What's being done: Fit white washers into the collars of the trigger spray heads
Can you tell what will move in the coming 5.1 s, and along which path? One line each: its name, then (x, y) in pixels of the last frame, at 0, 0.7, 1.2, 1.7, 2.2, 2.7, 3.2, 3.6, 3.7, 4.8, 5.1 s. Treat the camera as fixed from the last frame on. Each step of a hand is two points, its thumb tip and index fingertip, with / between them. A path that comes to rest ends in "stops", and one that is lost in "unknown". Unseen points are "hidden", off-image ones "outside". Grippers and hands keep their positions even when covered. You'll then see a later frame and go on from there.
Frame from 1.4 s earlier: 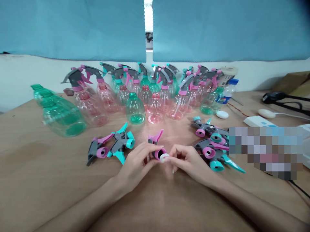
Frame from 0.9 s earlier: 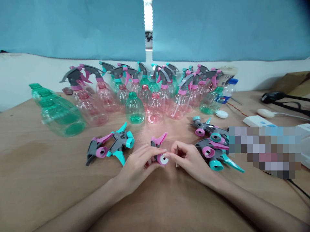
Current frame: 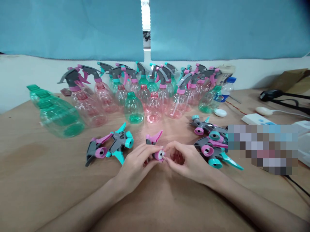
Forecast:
pink and grey trigger spray head: (155, 150) (155, 152) (157, 153) (158, 153) (159, 154) (107, 144) (107, 150) (113, 149) (112, 149) (103, 147) (103, 147)
pink and grey trigger spray head: (207, 146) (207, 146) (207, 146) (207, 146) (207, 146) (207, 146) (207, 146) (207, 146) (207, 146) (168, 140) (158, 144)
white washer: (161, 155) (161, 156) (162, 157) (162, 157) (140, 150) (111, 141) (109, 149) hidden hidden (105, 150) (105, 150)
white washer: (207, 151) (207, 151) (207, 151) (207, 151) (207, 151) (207, 151) (207, 151) (207, 151) (207, 151) (169, 147) (160, 146)
left hand: (158, 158)/(163, 150) (159, 158)/(164, 151) (161, 161)/(164, 154) (161, 159)/(165, 154) (164, 161)/(167, 155) (114, 145)/(115, 133) (115, 154)/(114, 139) (124, 152)/(123, 147) (132, 148)/(131, 142) (169, 147)/(172, 138) (164, 151)/(164, 144)
right hand: (168, 160)/(164, 156) (167, 161)/(164, 157) (164, 161)/(160, 157) (166, 160)/(163, 158) (167, 158)/(172, 156) (165, 161)/(168, 160) (161, 164)/(166, 166) (158, 170)/(164, 171) (157, 171)/(162, 172) (175, 163)/(175, 164) (169, 149)/(170, 145)

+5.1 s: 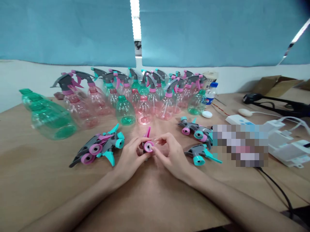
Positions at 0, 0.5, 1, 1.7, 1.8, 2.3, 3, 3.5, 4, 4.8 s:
pink and grey trigger spray head: (147, 144) (150, 147) (150, 147) (152, 149) (152, 149) (152, 149) (152, 148) (150, 146) (149, 144) (151, 147)
white washer: (149, 147) (151, 149) (151, 150) (153, 152) (153, 152) (154, 153) (157, 156) (158, 149) (159, 143) (153, 150)
left hand: (151, 151)/(152, 144) (148, 155)/(152, 147) (148, 154)/(153, 145) (151, 156)/(155, 148) (151, 156)/(155, 148) (150, 156)/(155, 149) (149, 156)/(156, 150) (150, 152)/(153, 146) (150, 151)/(152, 144) (153, 156)/(155, 147)
right hand: (154, 148)/(156, 144) (149, 158)/(149, 148) (149, 158)/(149, 149) (151, 158)/(152, 149) (151, 158)/(151, 150) (150, 158)/(151, 150) (150, 158)/(156, 160) (149, 153)/(155, 156) (156, 144)/(155, 140) (151, 151)/(155, 147)

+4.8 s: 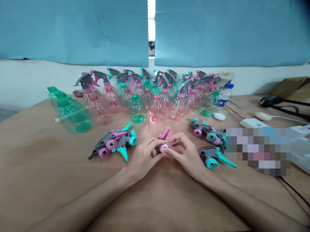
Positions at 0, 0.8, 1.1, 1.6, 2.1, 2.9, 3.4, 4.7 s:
right hand: (165, 148)/(169, 145) (169, 150)/(165, 147) (169, 152)/(167, 150) (167, 151)/(167, 151) (169, 146)/(165, 153) (168, 147)/(161, 155) (169, 146)/(163, 149) (166, 151)/(163, 147)

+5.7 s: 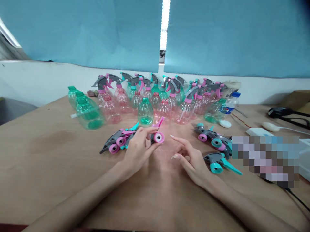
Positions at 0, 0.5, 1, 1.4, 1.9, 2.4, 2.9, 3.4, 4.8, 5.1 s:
pink and grey trigger spray head: (156, 135) (121, 136) (130, 126) stops
pink and grey trigger spray head: (203, 135) (203, 135) (203, 135) (203, 135) (204, 131) (187, 118) (165, 150) (166, 152) (177, 143) (165, 146)
white washer: (159, 137) (124, 136) (132, 124) stops
white washer: hidden hidden hidden hidden hidden (186, 117) hidden hidden (178, 140) (175, 139)
left hand: (159, 141)/(158, 132) (122, 141)/(126, 129) (134, 143)/(137, 139) (181, 136)/(183, 136) (208, 138)/(204, 129) (188, 120)/(189, 114) (156, 152)/(172, 156) (163, 150)/(165, 150) (181, 145)/(183, 134) (171, 145)/(170, 140)
right hand: (173, 155)/(171, 139) (166, 157)/(174, 159) (165, 156)/(173, 158) (159, 172)/(170, 171) (164, 159)/(174, 159) (166, 161)/(173, 159) (175, 145)/(177, 143) (167, 156)/(164, 146) (177, 147)/(185, 132) (173, 149)/(178, 140)

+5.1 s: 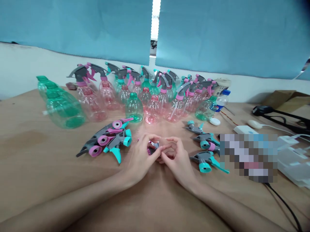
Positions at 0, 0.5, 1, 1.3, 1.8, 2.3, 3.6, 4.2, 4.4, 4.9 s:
pink and grey trigger spray head: (154, 148) (159, 142) (157, 146) (156, 142) (154, 143) (155, 144) (159, 146) (158, 143) stops
white washer: (164, 140) (159, 138) (158, 143) (158, 145) (158, 145) (159, 146) stops
left hand: (160, 147)/(158, 141) (159, 143)/(156, 137) (161, 151)/(163, 138) (160, 149)/(163, 140) (157, 149)/(163, 138) (159, 151)/(165, 140) (162, 155)/(167, 147) (161, 151)/(165, 143) stops
right hand: (161, 151)/(166, 141) (161, 148)/(167, 145) (158, 151)/(167, 149) (161, 149)/(167, 143) (163, 152)/(159, 146) (162, 150)/(158, 147) (165, 143)/(160, 146) (166, 142)/(165, 151) (168, 141)/(166, 145) (162, 147)/(165, 152)

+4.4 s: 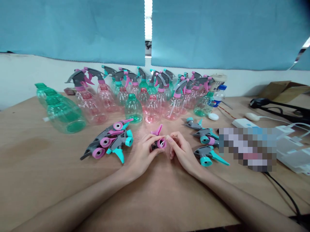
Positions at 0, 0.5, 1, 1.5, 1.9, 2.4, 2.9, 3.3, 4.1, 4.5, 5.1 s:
white washer: (162, 143) (162, 145) (174, 135) (169, 144) (164, 146) stops
left hand: (162, 149)/(166, 140) (162, 149)/(165, 140) (161, 148)/(165, 138) (167, 153)/(169, 145) (166, 151)/(167, 145) (165, 151)/(167, 142) (164, 152)/(167, 142) (164, 151)/(167, 141) stops
right hand: (168, 138)/(167, 143) (163, 144)/(166, 149) (174, 134)/(175, 131) (170, 141)/(170, 143) (169, 143)/(162, 141) (172, 143)/(169, 143) (170, 144)/(167, 145) (170, 145)/(167, 146) (168, 150)/(164, 147) (166, 149)/(165, 149) (167, 145)/(162, 151)

